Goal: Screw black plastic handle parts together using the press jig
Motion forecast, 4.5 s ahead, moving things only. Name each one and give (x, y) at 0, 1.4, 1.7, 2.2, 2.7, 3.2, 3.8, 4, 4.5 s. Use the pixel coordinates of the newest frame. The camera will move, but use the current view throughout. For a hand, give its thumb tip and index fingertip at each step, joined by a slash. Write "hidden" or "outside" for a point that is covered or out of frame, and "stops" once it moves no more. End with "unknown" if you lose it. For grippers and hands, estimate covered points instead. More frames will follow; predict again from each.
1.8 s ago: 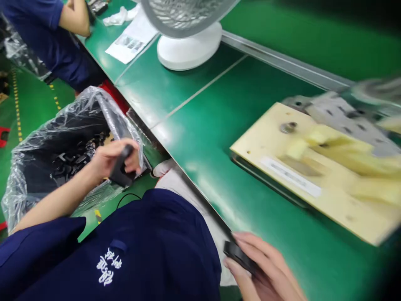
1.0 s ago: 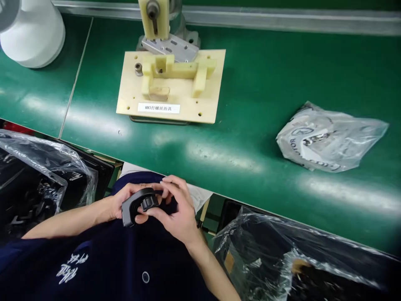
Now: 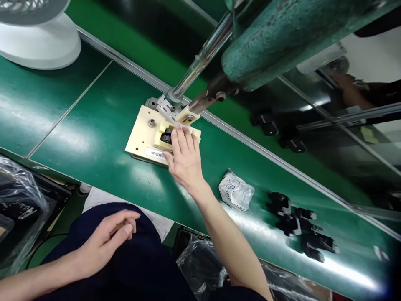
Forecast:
left hand: (132, 222)/(141, 216) (175, 209)/(190, 209) (204, 215)/(211, 215) (194, 200)/(203, 199) (197, 199)/(195, 204) (178, 155)/(182, 152) (187, 122)/(187, 105) (189, 123)/(190, 98) (190, 122)/(190, 92)
right hand: (163, 148)/(170, 128) (273, 224)/(265, 221) (222, 215)/(217, 215) (201, 206)/(199, 198) (196, 202)/(196, 204) (189, 156)/(185, 162) (183, 122)/(176, 124) (183, 121)/(176, 123) (190, 120)/(184, 124)

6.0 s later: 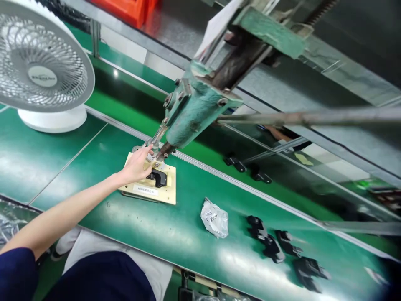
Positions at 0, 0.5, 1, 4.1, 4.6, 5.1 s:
left hand: (149, 165)/(154, 145) (137, 173)/(142, 156) (116, 209)/(120, 196) outside unknown

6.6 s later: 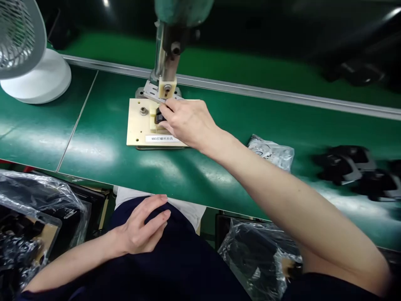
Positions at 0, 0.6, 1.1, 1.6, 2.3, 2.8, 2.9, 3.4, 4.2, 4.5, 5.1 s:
black plastic clamp bracket: (161, 117) (169, 116) stops
left hand: (160, 220)/(172, 214) (145, 168)/(154, 159) (152, 175)/(161, 167) (156, 174)/(165, 167) (170, 174)/(177, 172) (181, 186)/(191, 183) (179, 185)/(192, 182) (171, 177)/(178, 177) (154, 143)/(155, 139) (162, 103)/(158, 91) (165, 95)/(162, 81)
right hand: (159, 116)/(161, 110) (194, 124)/(190, 123) (284, 167)/(276, 164) (295, 162)/(290, 163) (283, 172)/(287, 177) (192, 184)/(190, 188) (191, 182)/(188, 188) (179, 179)/(173, 183) (175, 134)/(172, 141) (166, 104)/(161, 108) (167, 98)/(161, 100)

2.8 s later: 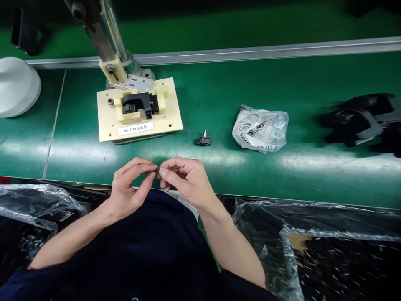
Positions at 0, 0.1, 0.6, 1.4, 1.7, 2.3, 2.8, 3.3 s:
left hand: (152, 174)/(159, 168) (150, 172)/(159, 168) (143, 165)/(149, 164) (114, 133)/(115, 128) (114, 89)/(110, 76) (124, 80)/(116, 65) (123, 79)/(118, 69) (121, 77)/(116, 69)
right hand: (159, 169)/(158, 174) (157, 167)/(157, 174) (148, 166)/(143, 171) (133, 120)/(133, 128) (122, 89)/(121, 95) (122, 82)/(121, 86) (122, 80)/(122, 86) (123, 74)/(127, 83)

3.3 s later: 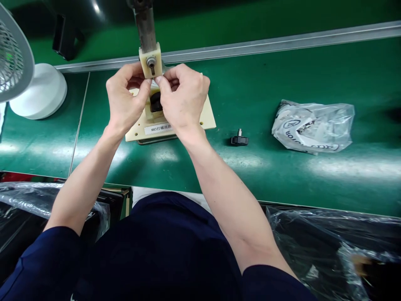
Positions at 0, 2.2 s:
black plastic clamp bracket: (156, 102) (170, 108)
left hand: (154, 75)/(148, 68) (129, 159)/(124, 145)
right hand: (156, 72)/(159, 82) (168, 116)/(168, 92)

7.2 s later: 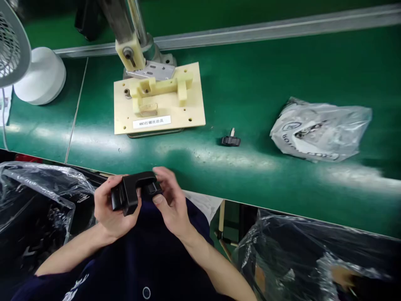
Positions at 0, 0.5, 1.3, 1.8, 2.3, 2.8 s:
black plastic clamp bracket: (130, 191) (164, 102) (156, 98) stops
black knob screw: (152, 190) (160, 157) (173, 98) stops
left hand: (138, 187)/(123, 173) (158, 216)/(163, 201) (127, 161)/(128, 152) (137, 162)/(140, 155) (147, 165)/(153, 160) (165, 167)/(172, 171)
right hand: (150, 196)/(151, 175) (143, 108)/(151, 80) (231, 160)/(219, 156) (320, 128)/(317, 134) (385, 149)/(364, 146) (170, 151)/(176, 150)

